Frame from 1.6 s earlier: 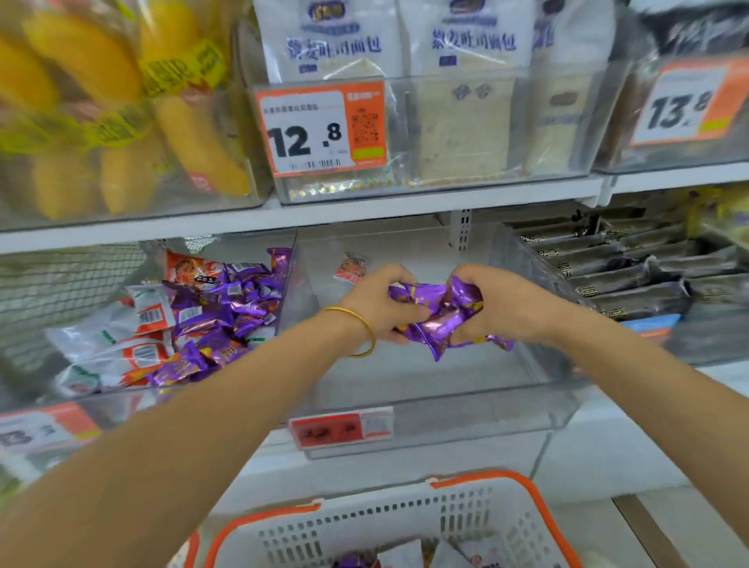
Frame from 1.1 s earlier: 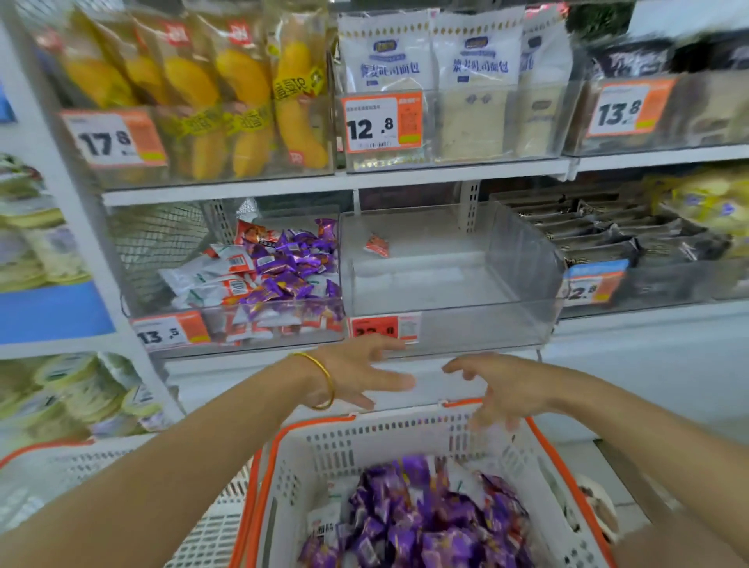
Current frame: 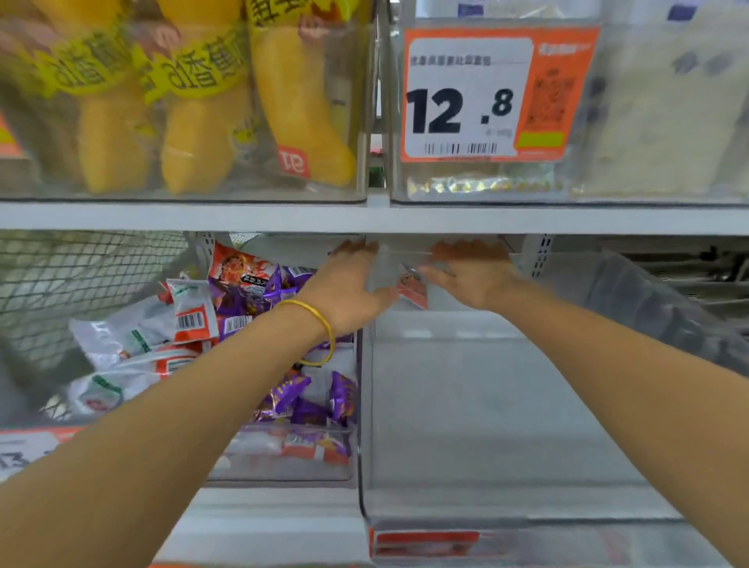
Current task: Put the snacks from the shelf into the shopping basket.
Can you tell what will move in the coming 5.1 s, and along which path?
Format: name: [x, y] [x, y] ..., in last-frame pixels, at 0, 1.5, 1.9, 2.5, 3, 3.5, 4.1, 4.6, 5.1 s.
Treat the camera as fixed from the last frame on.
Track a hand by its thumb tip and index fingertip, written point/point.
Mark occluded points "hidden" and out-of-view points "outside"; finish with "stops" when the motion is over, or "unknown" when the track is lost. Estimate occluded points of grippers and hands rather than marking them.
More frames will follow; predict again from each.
white and orange snack packet: [412, 288] [436, 243] outside hidden hidden hidden hidden hidden hidden
handful of white and orange snack packets: [181, 334] [181, 334] [181, 334] [181, 334] [181, 334] [194, 340] [209, 346] [171, 302] outside
handful of purple candies with a white packet: [267, 307] [267, 307] [267, 307] [267, 307] [267, 307] [286, 333] [288, 329] [287, 307] outside
left hand: [412, 288]/[388, 254] [388, 274]/[368, 277] [400, 420]/[369, 345] [291, 439]/[278, 369] [195, 431]/[195, 382] [209, 402]/[207, 291] [227, 402]/[222, 311] [197, 335]/[172, 287] outside
right hand: [419, 268]/[434, 264] [474, 250]/[469, 253] outside [536, 468]/[556, 470] [483, 428]/[474, 384] [243, 401]/[267, 304] [278, 361]/[281, 299] [286, 318]/[278, 252] outside/[350, 524]

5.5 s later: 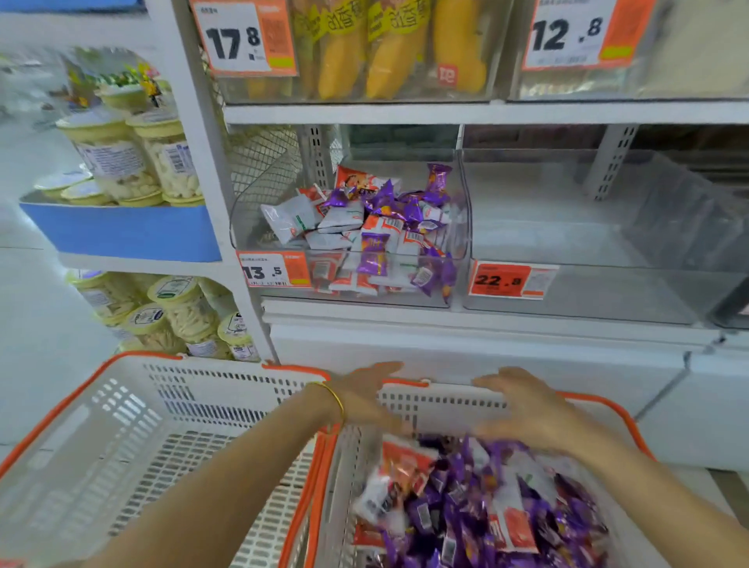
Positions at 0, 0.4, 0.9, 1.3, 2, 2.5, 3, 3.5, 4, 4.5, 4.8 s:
bunch of mixed white and purple snacks: [363, 213] [354, 205] [355, 208] [350, 200] [419, 302] [450, 428] hidden hidden hidden hidden hidden
bunch of white packets and purple candy: hidden hidden hidden hidden hidden [389, 247] [366, 241] [373, 240] [374, 193] [460, 359] [475, 454]
left hand: [410, 426]/[405, 365] [339, 227]/[325, 171] [339, 233]/[342, 193] [320, 195]/[322, 171] [360, 305]/[357, 271] [373, 250]/[371, 240] [356, 258]/[346, 213] [373, 259]/[367, 214] [362, 193]/[363, 162] [452, 360]/[452, 291] [459, 463]/[450, 389]
right hand: [469, 430]/[466, 379] [361, 229]/[374, 172] [367, 238]/[370, 190] [376, 234]/[377, 193] [454, 380]/[455, 300] [438, 244]/[429, 227] [382, 256]/[373, 201] [380, 261]/[375, 220] [383, 198]/[365, 165] [471, 372]/[454, 314] [485, 469]/[469, 378]

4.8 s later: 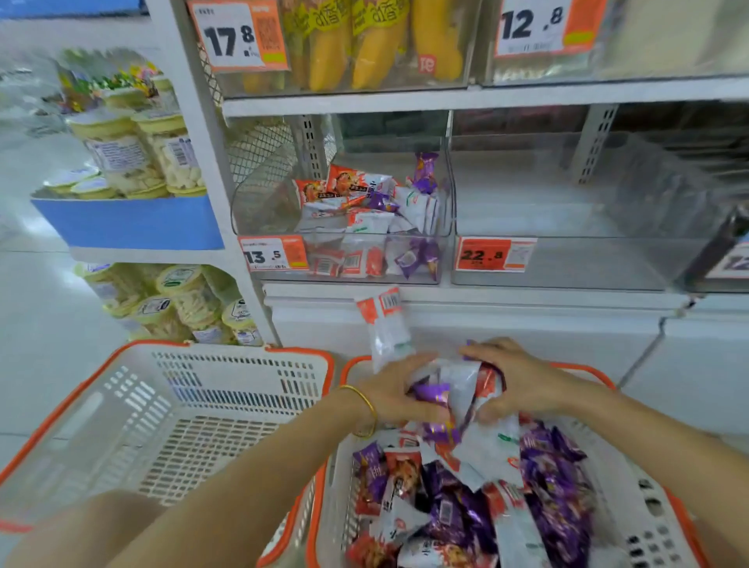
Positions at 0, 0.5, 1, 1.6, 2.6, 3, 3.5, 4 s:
bunch of white packets and purple candy: [462, 410] [450, 396] hidden hidden hidden hidden hidden hidden
bunch of mixed snack packets: [369, 240] [369, 240] [351, 234] [350, 226] [453, 450] hidden hidden hidden
bunch of orange, white and purple snacks: [369, 187] [369, 187] [369, 187] [369, 187] [369, 187] [367, 204] [371, 214] [367, 216]
left hand: [448, 418]/[440, 356] [328, 203]/[323, 189] [335, 265]/[334, 224] [332, 245]/[327, 225] [387, 325]/[385, 313] [354, 216]/[331, 156] [348, 233]/[349, 173] [344, 230]/[347, 182]
right hand: [473, 424]/[458, 347] [388, 196]/[384, 184] [352, 220]/[382, 223] [373, 240]/[392, 222] [486, 377]/[473, 322] [373, 212]/[377, 167] [358, 221]/[388, 190] [365, 232]/[386, 182]

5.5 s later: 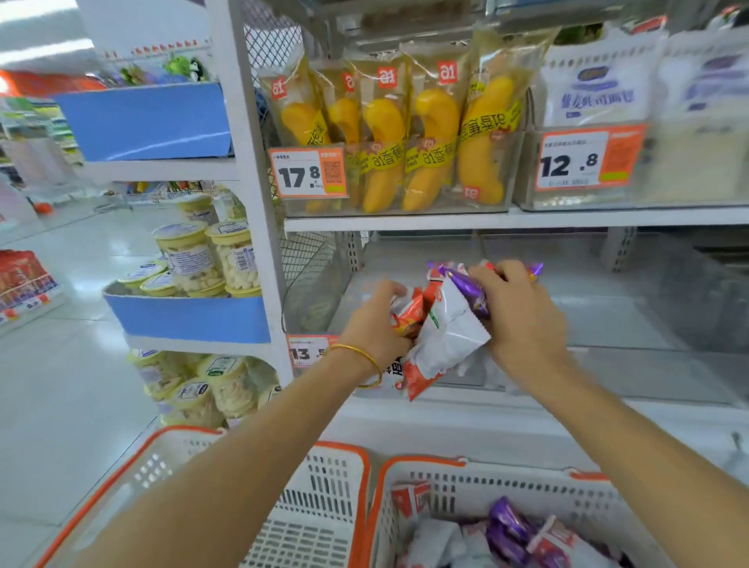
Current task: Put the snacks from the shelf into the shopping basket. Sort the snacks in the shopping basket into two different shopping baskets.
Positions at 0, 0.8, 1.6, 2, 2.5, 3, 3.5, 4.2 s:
bunch of orange, white and purple snacks: [447, 319] outside hidden hidden hidden hidden hidden hidden
left hand: [414, 334]/[407, 294] [423, 490]/[414, 463] outside/[355, 514] outside/[372, 523] outside/[464, 545] outside/[493, 540] outside outside/[552, 557]
right hand: [470, 307]/[466, 271] [556, 491]/[541, 462] outside outside outside outside outside outside

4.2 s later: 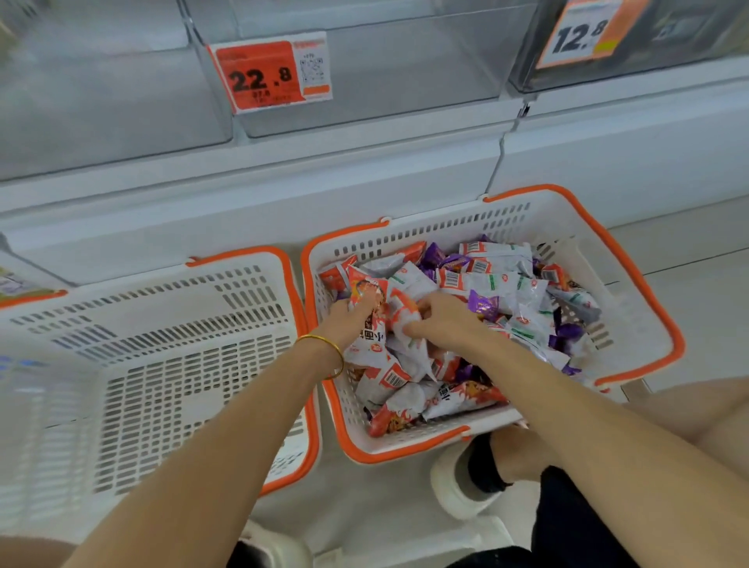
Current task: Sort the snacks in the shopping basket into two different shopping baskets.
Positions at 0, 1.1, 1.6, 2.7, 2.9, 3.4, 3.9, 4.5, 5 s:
pair of white and orange snack packets: [384, 328] [247, 388] [247, 388] [247, 388] hidden hidden hidden hidden hidden
few white and orange snack packets: [412, 287] [377, 305] [394, 281] [193, 393] [193, 393] [193, 393] hidden hidden hidden
two white and orange snack packets: hidden [342, 277] [342, 277] [342, 277] [359, 284] [386, 308] [341, 222] [188, 357] [166, 393]
handful of white and orange snack packets: hidden [387, 370] [387, 370] [387, 370] [387, 370] [387, 370] [390, 384] [395, 382] [266, 314]
left hand: [378, 288]/[349, 297] [303, 291]/[308, 283] [384, 315]/[361, 254] [242, 263]/[245, 243] [367, 287]/[355, 251] [382, 288]/[379, 271] [335, 217]/[329, 218] [186, 351]/[169, 356] [108, 315]/[106, 307]
right hand: [408, 328]/[421, 325] [395, 303]/[379, 290] [405, 276]/[399, 258] [346, 276]/[325, 265] [420, 284]/[429, 273] [434, 278]/[458, 267] [377, 367]/[380, 344] [382, 367]/[387, 343] [224, 307]/[236, 275]

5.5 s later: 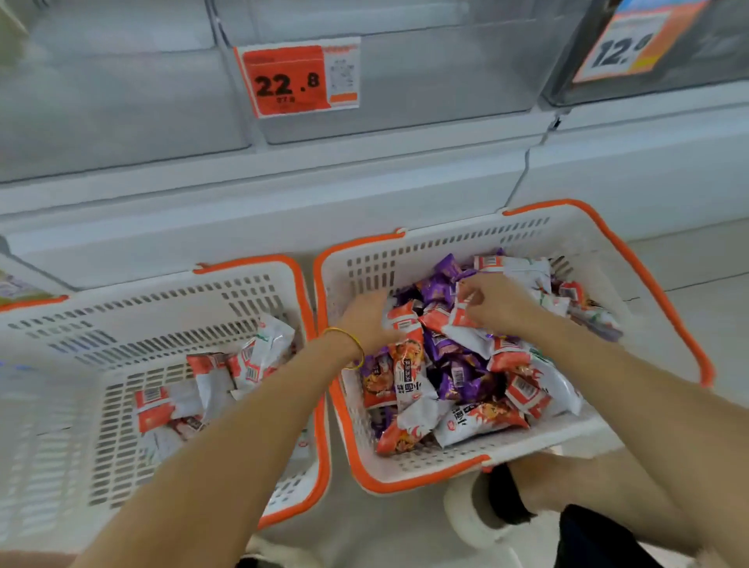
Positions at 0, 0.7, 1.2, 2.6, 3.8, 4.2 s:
few printed white and orange snack packets: [407, 357] [409, 342] [245, 291] hidden hidden hidden
white and orange snack packets: [474, 422] [435, 413] [423, 319] hidden hidden hidden
bunch of white packets with barcodes: hidden [519, 285] [519, 285] [501, 292] [633, 247] [601, 242]
white packets with orange ends: hidden [528, 362] [528, 362] [528, 362] [540, 373] [527, 400]
left hand: [407, 331]/[394, 288] [411, 332]/[405, 306] [233, 285]/[232, 261] [465, 274]/[468, 259] [564, 351]/[547, 347] [565, 384]/[537, 345]
right hand: [473, 307]/[459, 300] [456, 428]/[425, 382] [436, 312]/[449, 312] [501, 321]/[512, 301] [607, 239]/[645, 243] [581, 237]/[595, 233]

